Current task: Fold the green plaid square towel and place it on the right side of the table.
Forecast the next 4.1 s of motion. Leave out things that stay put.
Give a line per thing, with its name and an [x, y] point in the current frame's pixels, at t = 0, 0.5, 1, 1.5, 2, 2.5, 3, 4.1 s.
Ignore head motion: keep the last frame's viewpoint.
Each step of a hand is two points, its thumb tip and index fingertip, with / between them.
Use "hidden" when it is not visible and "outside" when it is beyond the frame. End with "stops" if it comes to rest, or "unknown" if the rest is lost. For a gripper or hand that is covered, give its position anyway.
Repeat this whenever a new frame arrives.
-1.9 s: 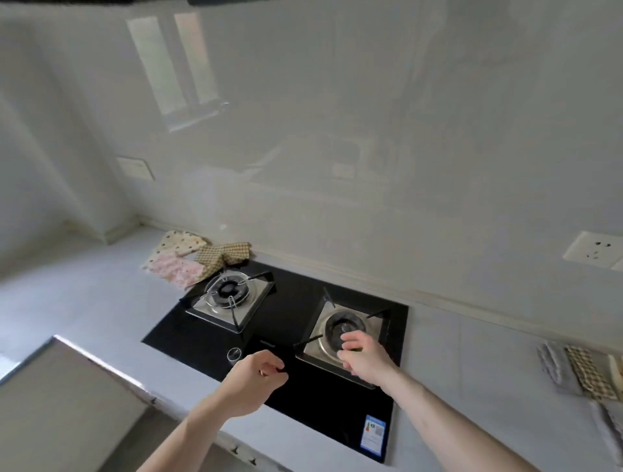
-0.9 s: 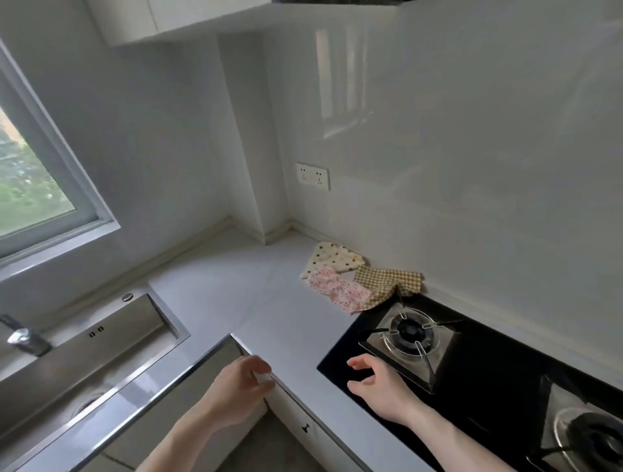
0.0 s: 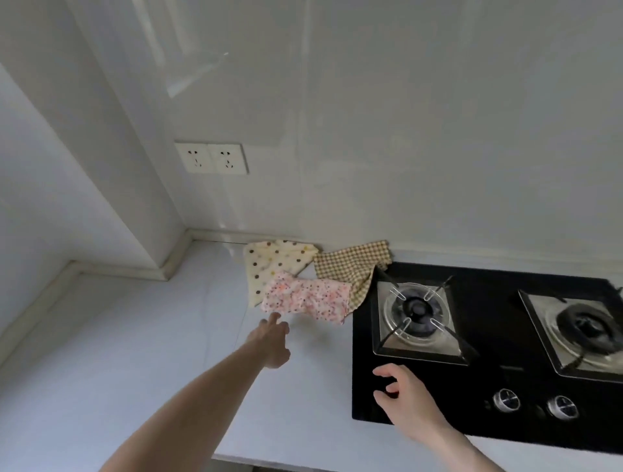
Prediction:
pink floral towel: [307, 297] [307, 297] [308, 315] [310, 312] [320, 343] [300, 418] [306, 443] [301, 391]
left hand: [285, 348]/[288, 328] [284, 340]/[288, 328] [293, 353]/[291, 346] [290, 358]/[290, 352] [292, 376]/[294, 368] outside outside [265, 399]/[256, 386]
right hand: [376, 391]/[372, 372] [342, 388]/[337, 374] [330, 389]/[328, 374] [328, 392]/[327, 372] [317, 405]/[336, 366] [335, 458]/[336, 463] outside [329, 391]/[346, 418]

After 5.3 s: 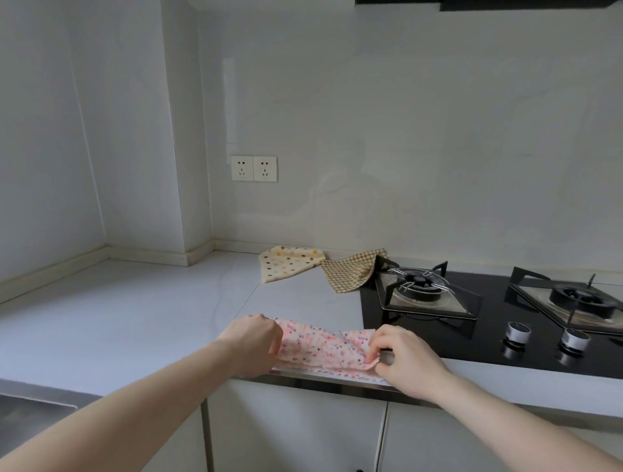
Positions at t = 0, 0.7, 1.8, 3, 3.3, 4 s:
pink floral towel: [324, 350] [340, 354] [338, 348] [303, 346] stops
left hand: [269, 348]/[277, 351] [314, 362]/[317, 357] [287, 330]/[273, 314] [276, 322]/[275, 330] [287, 334]/[275, 320] [285, 328]/[284, 329]
right hand: [378, 363]/[372, 368] [369, 339]/[374, 324] [387, 329]/[396, 328] [304, 317]/[305, 306] [324, 318]/[336, 313] [320, 325]/[317, 315]

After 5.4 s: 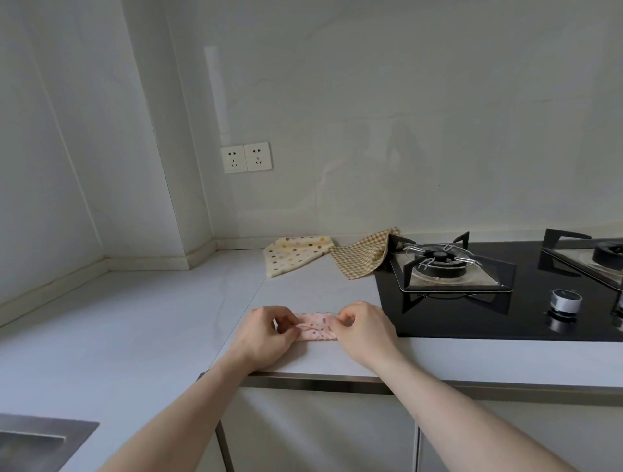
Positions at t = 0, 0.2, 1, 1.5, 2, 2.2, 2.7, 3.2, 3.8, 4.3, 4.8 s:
pink floral towel: [314, 327] [312, 327] [310, 321] [349, 192] outside outside outside outside outside outside outside
left hand: [295, 329]/[298, 330] [289, 324]/[288, 332] [286, 334]/[294, 319] [319, 199]/[299, 193] outside outside outside outside outside outside outside
right hand: [328, 316]/[344, 334] [326, 320]/[342, 327] [322, 332]/[328, 322] [377, 203]/[384, 218] outside outside outside outside outside outside outside

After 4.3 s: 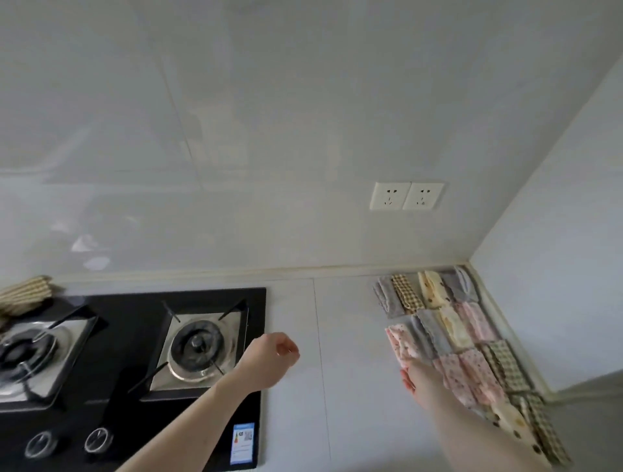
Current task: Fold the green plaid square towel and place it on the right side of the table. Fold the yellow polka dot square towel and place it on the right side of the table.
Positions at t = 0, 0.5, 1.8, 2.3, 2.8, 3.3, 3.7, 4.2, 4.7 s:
green plaid towel: [23, 296] [23, 296] [23, 296] [23, 296] [9, 315] outside outside outside outside
left hand: [295, 356]/[298, 358] [243, 368]/[246, 368] outside outside outside outside outside outside outside
right hand: [404, 361]/[403, 364] [403, 368]/[419, 382] outside outside outside outside outside outside outside

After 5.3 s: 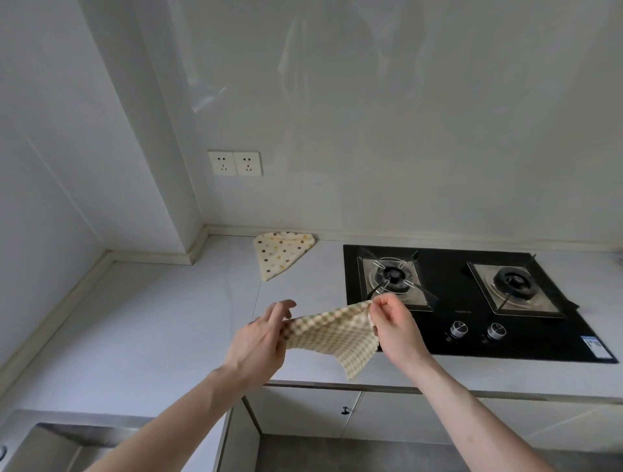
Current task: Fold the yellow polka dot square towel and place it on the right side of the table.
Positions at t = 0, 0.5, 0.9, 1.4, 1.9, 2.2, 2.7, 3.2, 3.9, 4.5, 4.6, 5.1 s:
green plaid towel: [336, 336] [335, 338] [327, 361] [320, 343] [319, 341] [319, 345] [319, 349] [320, 351] [291, 351] [289, 356] [295, 354] [299, 352]
left hand: [278, 339]/[292, 305] [293, 337]/[291, 306] [265, 350]/[280, 332] [278, 316]/[285, 317] [279, 317]/[291, 316] [274, 346]/[288, 337] [277, 354]/[281, 342] [312, 370]/[319, 347] [269, 333]/[280, 326] [274, 327]/[275, 321] [282, 336]/[281, 323] [272, 329]/[285, 327]
right hand: [371, 304]/[369, 311] [372, 298]/[371, 300] [364, 316]/[362, 320] [359, 307]/[355, 309] [354, 315]/[346, 315] [354, 342]/[348, 343] [357, 350]/[356, 345] [353, 336]/[355, 332] [296, 329]/[300, 325] [292, 336]/[291, 329] [304, 332]/[304, 320] [312, 337]/[307, 328]

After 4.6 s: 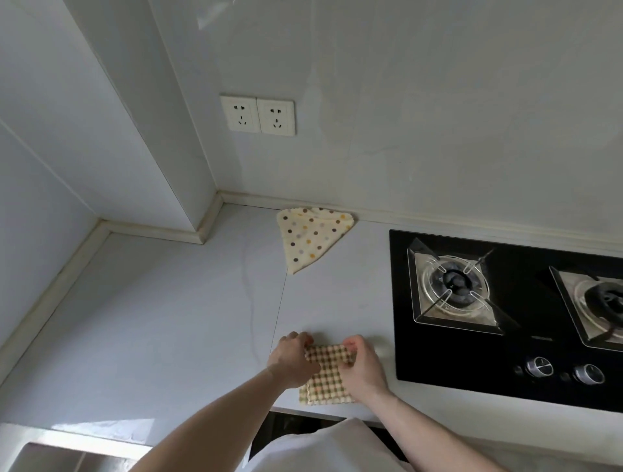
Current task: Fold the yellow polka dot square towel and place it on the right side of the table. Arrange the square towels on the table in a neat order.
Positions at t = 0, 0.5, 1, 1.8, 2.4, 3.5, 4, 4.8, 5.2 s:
green plaid towel: [327, 375] [333, 377] [336, 383] [405, 388] outside outside outside outside outside
left hand: [315, 363]/[312, 339] [304, 356]/[320, 353] [315, 385]/[322, 379] [399, 394]/[399, 386] outside outside outside outside outside
right hand: [343, 362]/[343, 344] [353, 369]/[350, 362] [361, 399]/[354, 392] [431, 405]/[436, 369] outside outside outside outside outside

